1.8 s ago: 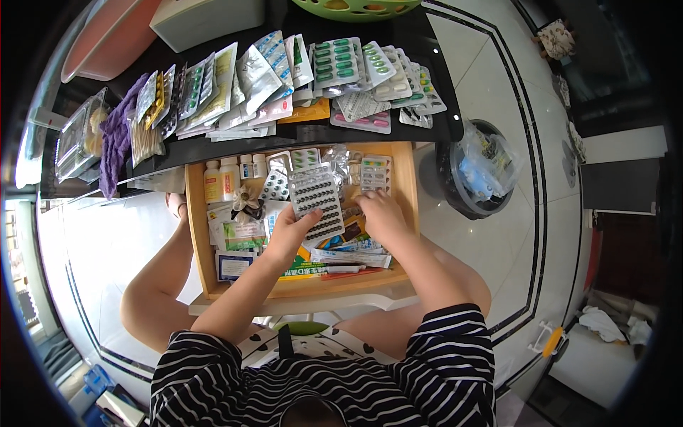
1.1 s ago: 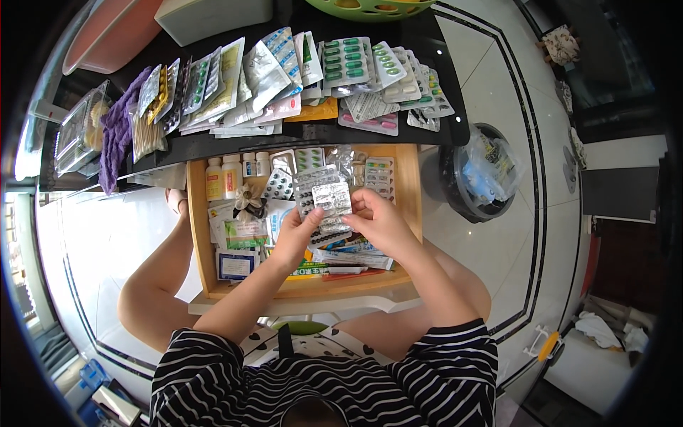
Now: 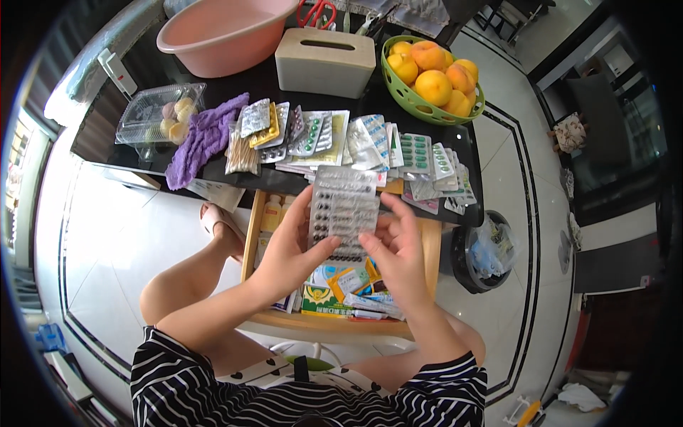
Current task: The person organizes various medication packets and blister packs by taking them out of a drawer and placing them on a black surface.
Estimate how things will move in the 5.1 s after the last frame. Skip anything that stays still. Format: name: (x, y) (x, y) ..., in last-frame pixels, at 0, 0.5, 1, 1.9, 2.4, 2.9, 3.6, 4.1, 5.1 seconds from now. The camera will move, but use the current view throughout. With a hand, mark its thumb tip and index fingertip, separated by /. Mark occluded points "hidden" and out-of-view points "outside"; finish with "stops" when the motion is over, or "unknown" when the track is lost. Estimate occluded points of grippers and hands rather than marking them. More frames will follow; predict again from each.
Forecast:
large blister pack of small black pills: (344, 216) (375, 140) (367, 140) (373, 143) stops
small printed foil blister pack: (350, 213) (378, 135) (368, 134) (374, 134) stops
blister pack of green-yellow capsules: (409, 243) (409, 243) (409, 243) (409, 243) (401, 243) (391, 238) (398, 262) (376, 266) (358, 129)
blister pack of red capsules: hidden hidden hidden hidden hidden (398, 243) (411, 276) (385, 276) (364, 150)
left hand: (333, 241)/(312, 187) (346, 149)/(342, 107) (356, 155)/(349, 125) (393, 257)/(397, 238) (398, 259)/(394, 247) (394, 259)/(395, 249) (387, 263)/(385, 250) (361, 271)/(357, 263) (321, 144)/(331, 117)
right hand: (360, 236)/(377, 199) (381, 144)/(398, 113) (375, 143)/(388, 119) (406, 267)/(410, 246) (392, 261)/(397, 247) (394, 251)/(393, 249) (417, 278)/(419, 265) (395, 280)/(390, 266) (364, 145)/(367, 133)

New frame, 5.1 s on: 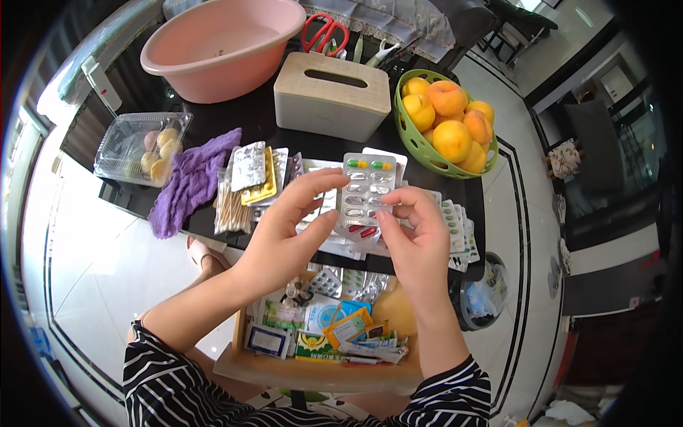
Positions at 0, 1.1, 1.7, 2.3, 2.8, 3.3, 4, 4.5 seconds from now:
blister pack of green-yellow capsules: (368, 189) (349, 171) stops
blister pack of red capsules: (370, 207) (360, 199) stops
crumpled silver blister pack: (372, 286) (372, 286) (372, 286) (373, 278) (389, 296) (377, 289) (349, 303) (349, 307)
small blister pack of round white tablets: hidden hidden hidden hidden hidden hidden (374, 304) (391, 305)
left hand: (329, 219)/(342, 184) (330, 233)/(340, 185) (344, 323)/(352, 304) (361, 308)/(364, 288) (358, 306)/(363, 289) (368, 299)/(365, 298) (339, 302)/(341, 300) (335, 302)/(341, 301)
right hand: (376, 217)/(381, 205) (381, 227)/(373, 194) (366, 319)/(356, 306) (372, 276)/(386, 267) (399, 289)/(403, 289) (390, 312)/(397, 297) (368, 312)/(375, 297) (384, 303)/(387, 298)

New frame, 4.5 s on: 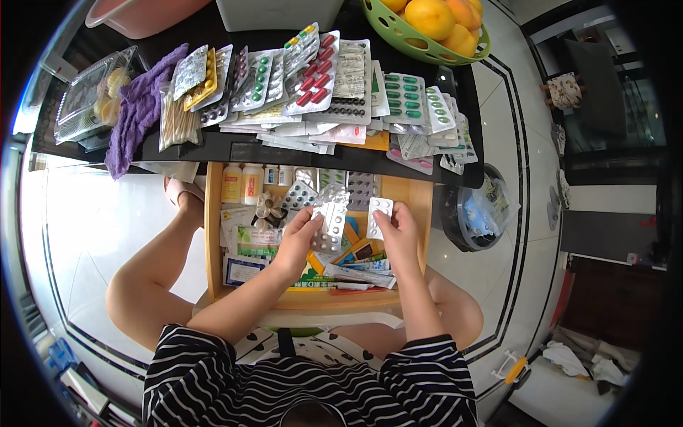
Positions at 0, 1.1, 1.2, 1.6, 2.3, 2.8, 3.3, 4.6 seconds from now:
crumpled silver blister pack: (330, 221) (319, 225) (306, 219) (325, 227) (326, 225) (327, 228) (337, 226) (412, 114)
small blister pack of round white tablets: (380, 218) (367, 240) (370, 240) (350, 237) (327, 229) (329, 228) (338, 230) (404, 117)
small square silver blister pack: (392, 214) (392, 214) (392, 214) (392, 214) (388, 212) (375, 213) (344, 232) (415, 108)
left hand: (314, 217)/(321, 216) (313, 212)/(315, 211) (312, 213)/(309, 217) (307, 230)/(312, 222) (327, 222)/(318, 208) (325, 220)/(320, 210) (319, 222)/(319, 216) (395, 140)/(394, 69)
right hand: (371, 216)/(374, 210) (360, 231)/(349, 228) (362, 232)/(351, 230) (355, 231)/(345, 227) (376, 219)/(384, 204) (374, 212)/(369, 209) (343, 231)/(334, 227) (428, 117)/(438, 112)

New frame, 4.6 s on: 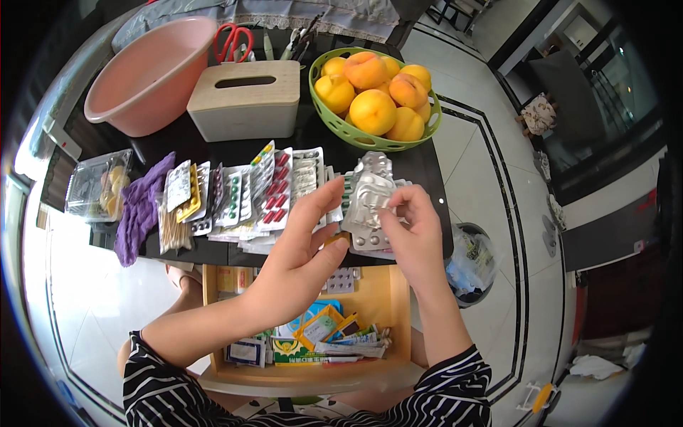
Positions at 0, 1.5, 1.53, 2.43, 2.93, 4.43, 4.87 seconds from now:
crumpled silver blister pack: (372, 203) (356, 210) stops
small blister pack of round white tablets: (367, 206) (351, 187) stops
small square silver blister pack: (372, 199) (353, 185) stops
blister pack of dark purple pills: (340, 281) (340, 281) (339, 275) (321, 299) (319, 300) (324, 318) (362, 255)
silver blister pack of large oval tablets: hidden hidden hidden (347, 270) (350, 274) (325, 317) (356, 265)
left hand: (337, 250)/(332, 185) (333, 312)/(334, 290) (333, 311)/(332, 289) (312, 299)/(311, 289) (310, 299)/(310, 289) (316, 326)/(309, 300) (313, 307)/(289, 241)
right hand: (377, 213)/(385, 207) (344, 288)/(352, 277) (343, 285)/(353, 275) (351, 285)/(354, 263) (350, 289)/(357, 267) (330, 330)/(331, 311) (354, 283)/(373, 248)

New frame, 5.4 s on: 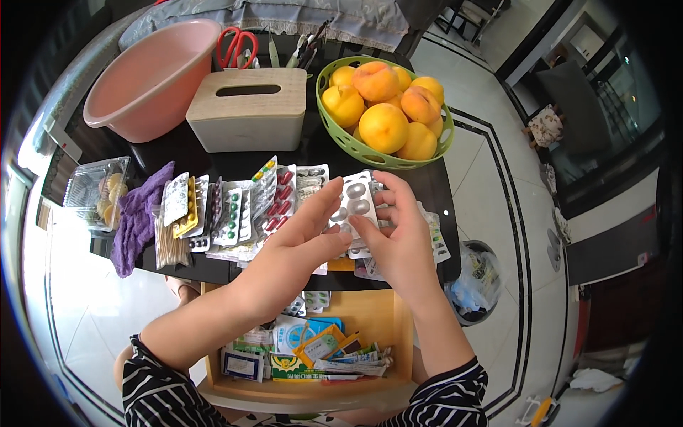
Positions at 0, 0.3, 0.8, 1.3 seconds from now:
left hand: (335, 236)/(332, 186) (344, 231)/(333, 189) (308, 307)/(323, 245) (310, 321)/(307, 298)
right hand: (350, 220)/(367, 179) (367, 224)/(373, 198) (353, 300)/(330, 268) (330, 299)/(342, 281)

